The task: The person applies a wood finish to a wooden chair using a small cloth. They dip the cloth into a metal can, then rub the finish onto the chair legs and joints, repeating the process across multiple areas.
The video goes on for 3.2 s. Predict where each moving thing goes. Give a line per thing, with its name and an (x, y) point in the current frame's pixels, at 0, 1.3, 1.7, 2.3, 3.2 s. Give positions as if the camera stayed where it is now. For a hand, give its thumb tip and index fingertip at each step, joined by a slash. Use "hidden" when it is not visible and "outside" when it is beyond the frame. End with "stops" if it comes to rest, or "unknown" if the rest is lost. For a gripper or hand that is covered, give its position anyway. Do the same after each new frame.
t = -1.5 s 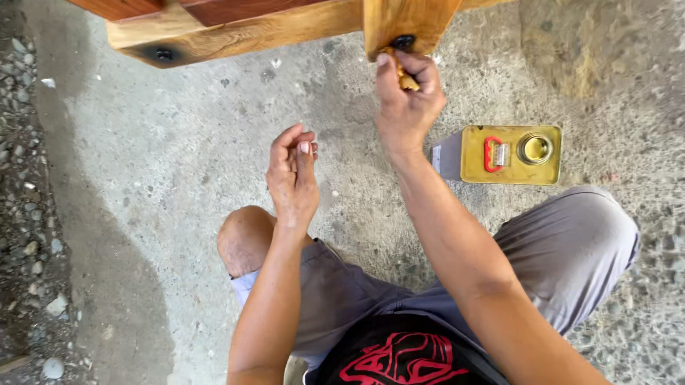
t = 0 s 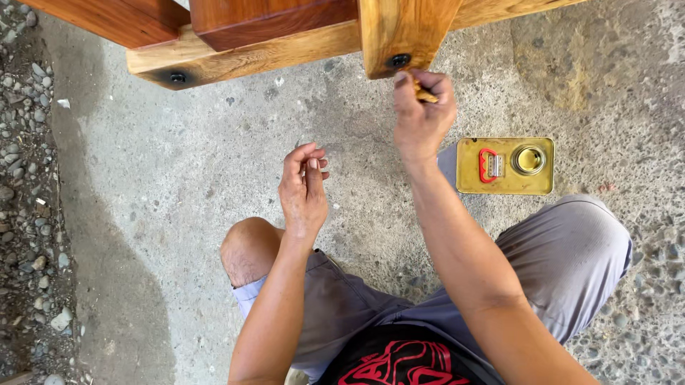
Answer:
small orange-yellow cloth: (424, 93) outside hidden hidden hidden
left hand: (313, 162)/(313, 148) (386, 315)/(380, 278) outside unknown
right hand: (405, 75)/(411, 80) outside unknown

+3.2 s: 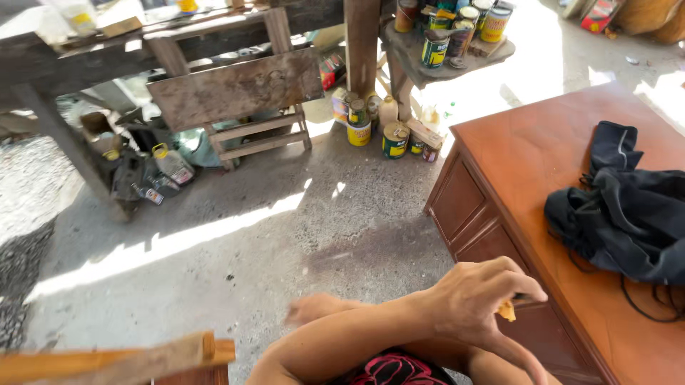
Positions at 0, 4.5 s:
left hand: (525, 370)/(523, 293) (333, 119)/(324, 120)
right hand: (323, 317)/(322, 310) (467, 11)/(468, 11)

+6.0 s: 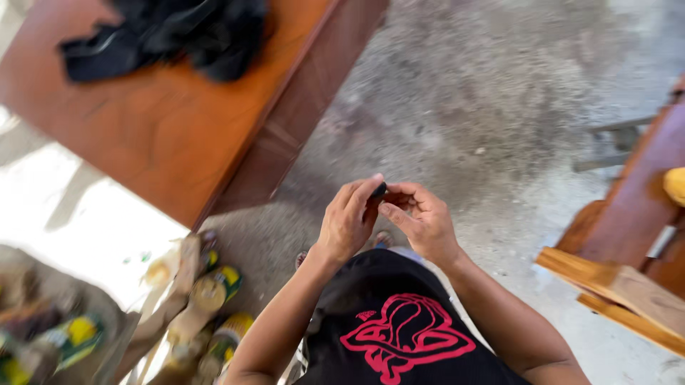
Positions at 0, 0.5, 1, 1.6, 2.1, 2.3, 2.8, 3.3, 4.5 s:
small orange-yellow cloth: (378, 192) (551, 83) outside outside outside outside outside outside outside
left hand: (373, 204)/(375, 177) (538, 83)/(558, 60) outside outside outside outside outside outside outside
right hand: (390, 208)/(390, 190) (556, 98)/(556, 78) outside outside outside outside outside outside outside

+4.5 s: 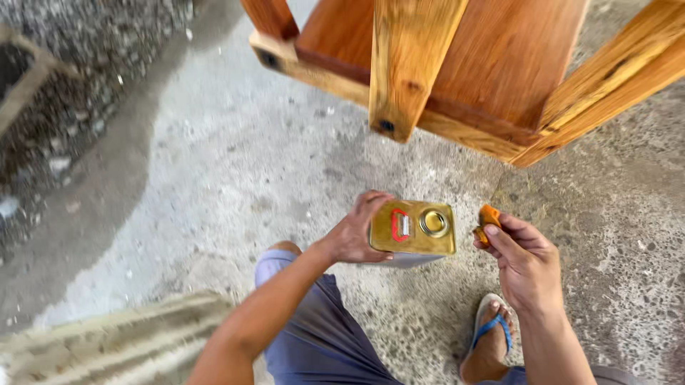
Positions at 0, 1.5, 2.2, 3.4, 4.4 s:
small orange-yellow cloth: (487, 225) (341, 225) hidden (439, 205) (465, 244)
rectangular metal can with gold top: (412, 231) (244, 184) (275, 181) (385, 240) (387, 244)
left hand: (391, 260)/(393, 193) (316, 236)/(373, 171) (332, 234)/(386, 182) (369, 271)/(370, 221) (368, 275)/(385, 220)
right hand: (498, 229)/(497, 217) (347, 219)/(339, 215) (347, 217)/(339, 216) (447, 207)/(443, 199) (477, 249)/(468, 236)

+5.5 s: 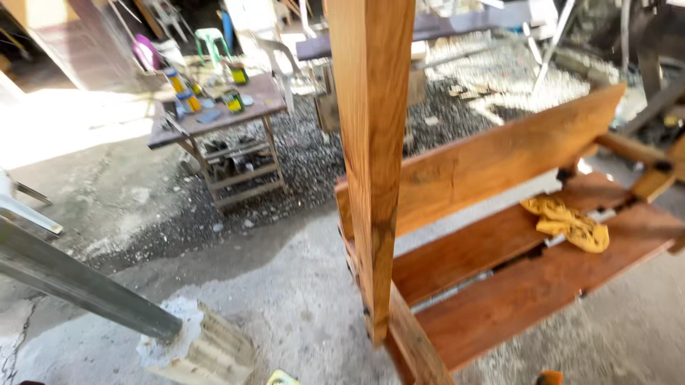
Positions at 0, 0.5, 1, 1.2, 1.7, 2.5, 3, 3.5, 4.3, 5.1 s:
small orange-yellow cloth: hidden (443, 284) (475, 305) (513, 321) (473, 355) (385, 318) (381, 318) (382, 309) (389, 334) (401, 343)

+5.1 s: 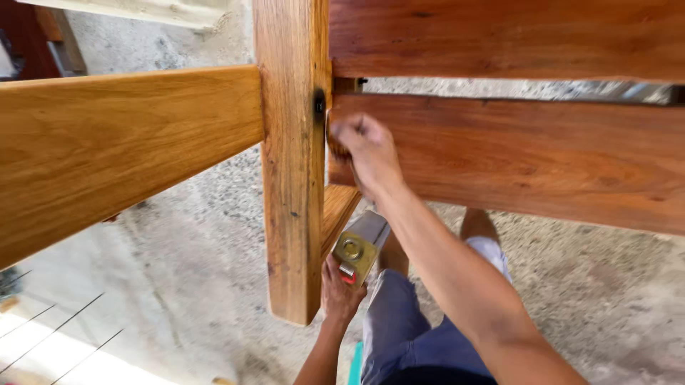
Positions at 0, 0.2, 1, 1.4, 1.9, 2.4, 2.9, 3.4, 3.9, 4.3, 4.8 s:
small orange-yellow cloth: (338, 144) (415, 219) (338, 137) (326, 135) (321, 146) (318, 136) (312, 131) (306, 143) (306, 113) hidden hidden
rectangular metal can with gold top: (360, 247) (398, 219) (417, 219) (426, 219) stops
left hand: (365, 285)/(329, 257) (405, 242)/(376, 211) (430, 235)/(404, 214) (416, 299)/(384, 273) (401, 285)/(382, 260) (408, 288)/(383, 256) (405, 288)/(384, 259) (404, 285)/(386, 258) (407, 283)/(384, 252) (406, 285)/(386, 253) (409, 286)/(389, 260)
right hand: (340, 135)/(342, 137) (417, 198)/(416, 201) (333, 130)/(331, 127) (316, 136)/(312, 131) (312, 138)/(309, 132) (323, 137)/(317, 130) (316, 151)/(310, 144) (313, 145)/(313, 141) (308, 104)/(315, 101) (280, 148)/(290, 141) (295, 205)/(303, 197)

